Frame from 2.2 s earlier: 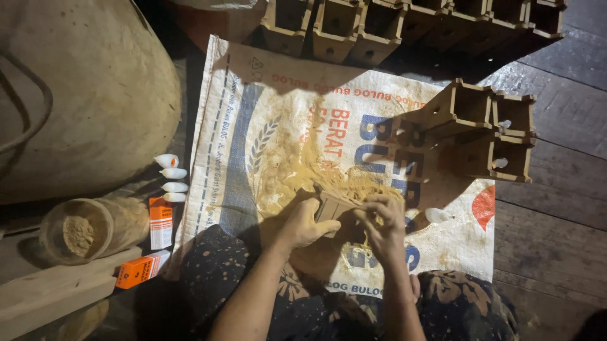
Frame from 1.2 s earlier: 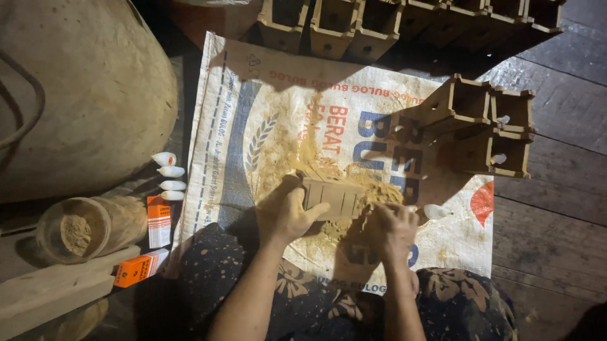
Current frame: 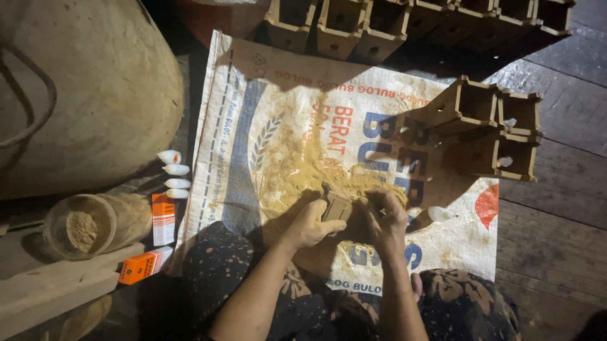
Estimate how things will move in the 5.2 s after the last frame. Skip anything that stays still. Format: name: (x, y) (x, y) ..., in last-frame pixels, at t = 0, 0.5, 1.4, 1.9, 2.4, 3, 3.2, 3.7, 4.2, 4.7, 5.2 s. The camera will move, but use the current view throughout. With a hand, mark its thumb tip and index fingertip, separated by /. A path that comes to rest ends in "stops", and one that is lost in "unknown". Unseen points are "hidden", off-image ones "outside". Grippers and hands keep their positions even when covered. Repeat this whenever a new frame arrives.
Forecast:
small grooved wooden box: (346, 215) (344, 214) (343, 214) (343, 214) (346, 208) (346, 210) (333, 208) (339, 201) (344, 206) (333, 208) (337, 206)
left hand: (346, 226)/(333, 227) (344, 223)/(331, 223) (341, 224)/(328, 224) (336, 224)/(326, 225) (338, 218)/(331, 216) (344, 221)/(333, 220) (338, 219)/(333, 213) (340, 213)/(325, 216) (342, 216)/(327, 220) (326, 225)/(326, 218) (341, 223)/(338, 217)
right hand: (358, 201)/(363, 194) (360, 197)/(366, 185) (355, 206)/(358, 205) (353, 197)/(356, 195) (390, 200)/(390, 198) (371, 201)/(371, 204) (330, 203)/(334, 197) (379, 205)/(379, 203) (396, 211)/(399, 215) (334, 204)/(335, 199) (320, 222)/(322, 193)

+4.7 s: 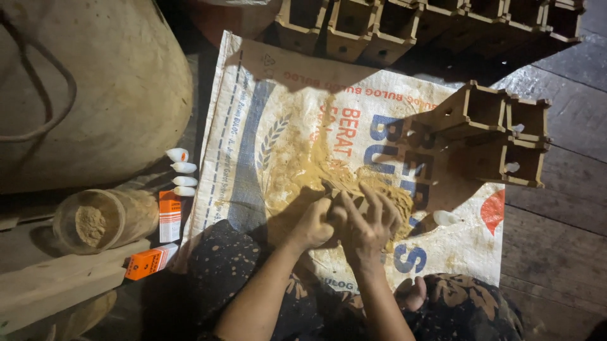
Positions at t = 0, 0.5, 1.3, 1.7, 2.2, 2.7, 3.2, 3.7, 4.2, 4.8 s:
small grooved wooden box: (340, 207) (344, 205) (346, 209) (352, 205) (345, 209) (346, 211) (344, 209) (349, 208) stops
left hand: (332, 223)/(332, 216) (348, 222)/(345, 216) (343, 220)/(336, 215) (348, 217)/(331, 221) (339, 222)/(330, 223) (335, 223)/(329, 223) (342, 224)/(342, 221) (346, 221)/(335, 221) (345, 224)/(331, 224) (346, 221)/(328, 220)
right hand: (341, 203)/(342, 197) (328, 220)/(330, 192) (361, 207)/(352, 192) (378, 218)/(382, 217) (353, 202)/(355, 204) (355, 196)/(359, 194) (354, 191)/(356, 185) (361, 202)/(373, 193) (368, 194)/(366, 189) (379, 198)/(382, 193)

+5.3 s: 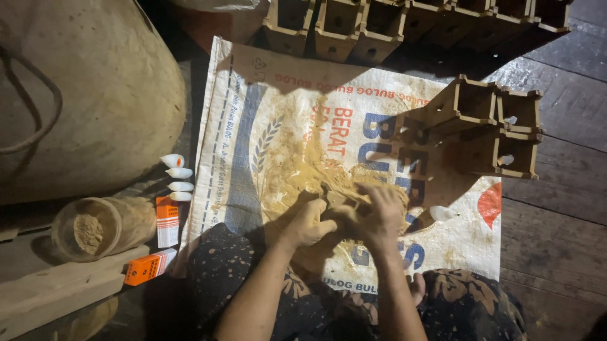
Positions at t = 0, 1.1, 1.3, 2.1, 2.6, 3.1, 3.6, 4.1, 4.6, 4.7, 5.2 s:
right hand: (352, 199)/(356, 185) (392, 210)/(394, 209) (385, 210)/(387, 205) (368, 208)/(372, 206) (372, 202)/(377, 196) (377, 215)/(382, 214) (372, 209)/(377, 207) (381, 201)/(383, 197) (386, 214)/(388, 212) (392, 209)/(394, 207) (387, 211)/(387, 210)

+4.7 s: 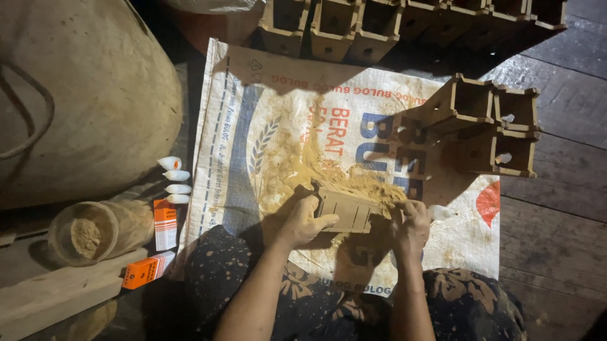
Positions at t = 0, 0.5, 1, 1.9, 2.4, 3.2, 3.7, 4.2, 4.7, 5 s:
small white glue bottle: (441, 212) (441, 212) (441, 212) (441, 212) (441, 212) (443, 217) (371, 212) (337, 214) (333, 217) (332, 218)
left hand: (338, 219)/(330, 218) (337, 217)/(326, 217) (341, 223)/(330, 221) (341, 227)/(336, 223) (332, 225)/(333, 223) (332, 220)/(322, 223) (308, 197)/(320, 219) (304, 199)/(318, 213) (304, 199)/(328, 199) (305, 199)/(325, 204)
right hand: (391, 208)/(394, 207) (387, 211)/(387, 209) (366, 204)/(372, 196) (356, 200)/(362, 195) (345, 194)/(344, 184) (430, 211)/(448, 215) (365, 218)/(379, 207) (341, 220)/(345, 207) (339, 222)/(340, 209) (339, 221)/(340, 210)

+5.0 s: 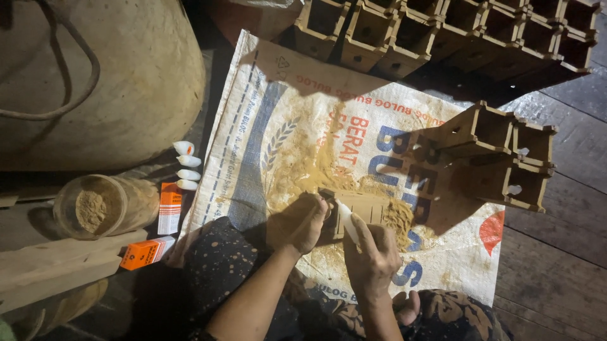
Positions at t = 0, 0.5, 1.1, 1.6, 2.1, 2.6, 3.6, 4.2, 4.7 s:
small white glue bottle: (349, 223) (349, 224) (348, 223) (348, 224) (348, 223) (354, 223) (364, 223) (370, 225) (373, 226)
left hand: (320, 201)/(337, 208) (319, 201)/(343, 198) (320, 202)/(342, 215) (320, 202)/(343, 205) (322, 202)/(339, 213) (320, 202)/(337, 199) (317, 200)/(338, 217) (318, 201)/(332, 222) (317, 201)/(327, 223)
right hand: (352, 226)/(356, 216) (350, 227)/(356, 216) (349, 225)/(352, 218) (349, 227)/(352, 218) (351, 227)/(355, 218) (355, 226)/(360, 216) (365, 228)/(370, 218) (371, 228)/(375, 219) (374, 227)/(380, 219)

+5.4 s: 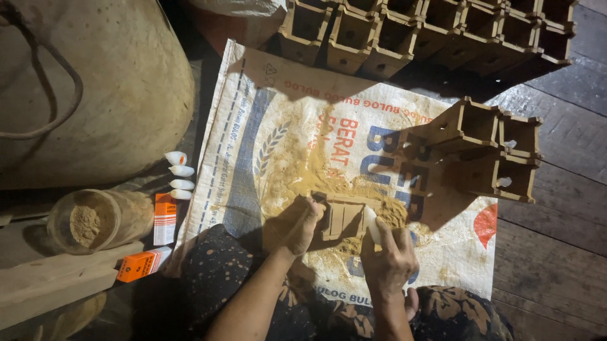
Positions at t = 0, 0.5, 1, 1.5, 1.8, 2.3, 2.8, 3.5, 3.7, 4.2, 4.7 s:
small grooved wooden box: (347, 217) (347, 217) (347, 217) (348, 218) (351, 216) (310, 180) (321, 189) (332, 214) (331, 233) (335, 245) (315, 233)
small white glue bottle: (373, 226) (378, 227) (383, 228) (387, 228) (408, 226) (453, 235) (452, 243) (435, 251) stops
left hand: (308, 204)/(328, 198) (310, 203)/(334, 211) (310, 204)/(330, 197) (308, 204)/(330, 210) (308, 202)/(322, 218) (314, 210)/(312, 199) (301, 188)/(293, 187) (289, 197)/(296, 206) (295, 214)/(285, 231) (306, 239)/(313, 228) (306, 237)/(304, 224)
right hand: (372, 227)/(378, 218) (377, 227)/(383, 219) (381, 227)/(387, 220) (388, 227)/(392, 219) (404, 223)/(410, 224) (425, 230)/(439, 229) (430, 235)/(449, 234) (350, 242)/(358, 240) (348, 256)/(356, 244) (366, 236)/(361, 245) (357, 237)/(353, 231)

